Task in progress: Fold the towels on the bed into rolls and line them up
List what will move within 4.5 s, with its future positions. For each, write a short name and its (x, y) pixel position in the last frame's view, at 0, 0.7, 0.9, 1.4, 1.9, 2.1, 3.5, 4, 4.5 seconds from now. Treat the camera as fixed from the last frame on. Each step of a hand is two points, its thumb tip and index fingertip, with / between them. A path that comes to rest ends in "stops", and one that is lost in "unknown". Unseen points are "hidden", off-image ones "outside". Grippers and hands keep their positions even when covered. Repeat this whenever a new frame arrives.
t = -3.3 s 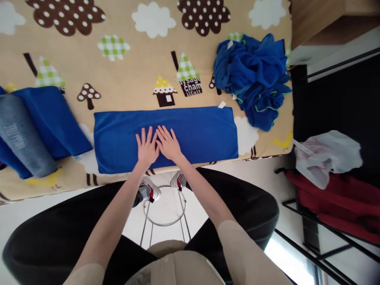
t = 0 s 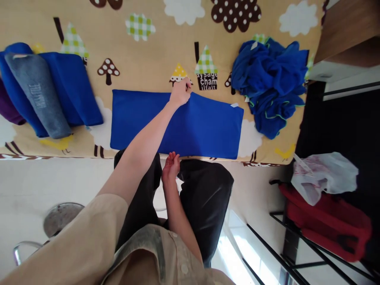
blue towel: (178, 125) (190, 74) (192, 69) (180, 108) (163, 106) (165, 66) (161, 128) (163, 128) (163, 126)
right hand: (178, 154)/(175, 155) (296, 119)/(298, 114) (339, 92)/(379, 88) (341, 120)/(361, 120) (251, 88)/(268, 79) (265, 40)/(279, 36) (184, 158)/(192, 156) (188, 104)/(192, 103) (189, 95)/(192, 95)

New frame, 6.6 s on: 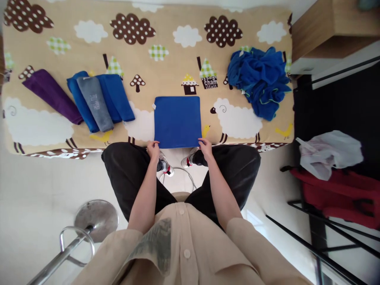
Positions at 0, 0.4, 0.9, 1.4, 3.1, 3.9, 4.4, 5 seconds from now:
right hand: (197, 140)/(198, 139) (201, 143)/(198, 139) (199, 138)/(199, 136) (200, 136)/(201, 136) (199, 131)/(201, 132) (201, 136)/(194, 129) (200, 126)/(201, 126) (196, 134)/(192, 124)

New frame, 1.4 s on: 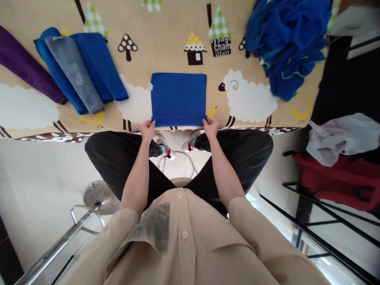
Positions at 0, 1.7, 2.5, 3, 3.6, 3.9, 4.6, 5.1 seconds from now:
blue towel: (179, 100) (179, 104) (180, 103) (180, 105) (179, 106) (179, 104) (178, 112) (178, 111)
left hand: (155, 120)/(154, 122) (154, 118)/(154, 115) (159, 119)/(166, 111) (154, 110)/(154, 105) (165, 117)/(166, 104) (163, 112)/(168, 102) (155, 110)/(154, 106) (156, 113)/(155, 121)
right hand: (203, 118)/(205, 119) (203, 113)/(204, 114) (204, 118)/(197, 110) (204, 107)/(205, 106) (199, 116)/(196, 104) (200, 111)/(193, 102) (201, 108)/(202, 104) (200, 107)/(199, 95)

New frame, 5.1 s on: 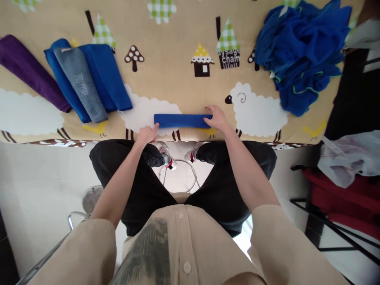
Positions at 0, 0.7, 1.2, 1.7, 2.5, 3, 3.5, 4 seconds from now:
blue towel: (182, 120) (166, 110) (117, 102) (103, 96) (96, 89) stops
blue towel: hidden hidden hidden hidden hidden (305, 45) (294, 41) (169, 197)
left hand: (160, 124)/(158, 132) (142, 101)/(142, 101) (76, 104)/(75, 98) (67, 103)/(24, 86) unknown
right hand: (205, 119)/(205, 108) (182, 127)/(181, 124) (125, 127)/(122, 123) (128, 132)/(132, 118) (259, 92)/(267, 83) (291, 63)/(297, 56) (253, 78)/(251, 77) (192, 199)/(187, 195)

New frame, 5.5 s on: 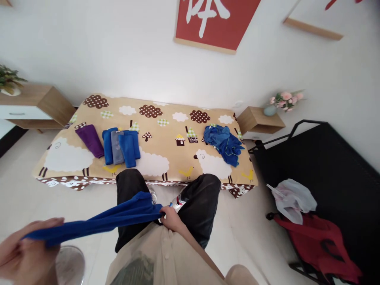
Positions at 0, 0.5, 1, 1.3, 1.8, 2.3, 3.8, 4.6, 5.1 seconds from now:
blue towel: (107, 219) (88, 224) (128, 161) (175, 154) (184, 163) (184, 142) (178, 160) (186, 161) (186, 161)
right hand: (164, 218)/(158, 215) (169, 214)/(164, 215) (225, 152)/(223, 151) (245, 157)/(243, 157) (238, 157)/(240, 160) unknown

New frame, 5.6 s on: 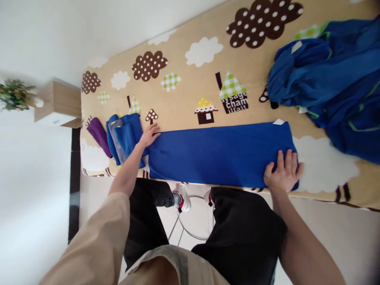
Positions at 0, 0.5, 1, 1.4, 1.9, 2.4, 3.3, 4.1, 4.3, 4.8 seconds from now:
blue towel: (215, 155) (215, 155) (215, 155) (215, 155) (215, 155) (215, 155) (201, 153) (160, 131) (143, 130) (149, 174)
left hand: (159, 134)/(159, 129) (162, 150)/(159, 142) (169, 160)/(165, 151) (176, 161)/(174, 150) (177, 162)/(175, 150) (185, 176)/(184, 171) (209, 180)/(209, 188) (95, 124)/(106, 121) (64, 111)/(80, 106) (79, 147)/(91, 138)
right hand: (270, 164)/(279, 151) (269, 166)/(279, 152) (270, 164)/(279, 151) (269, 162)/(276, 149) (267, 131)/(271, 118) (212, 131)/(210, 125) (197, 124)/(202, 123) (216, 83)/(237, 80) (201, 99)/(234, 85) (245, 201)/(268, 185)

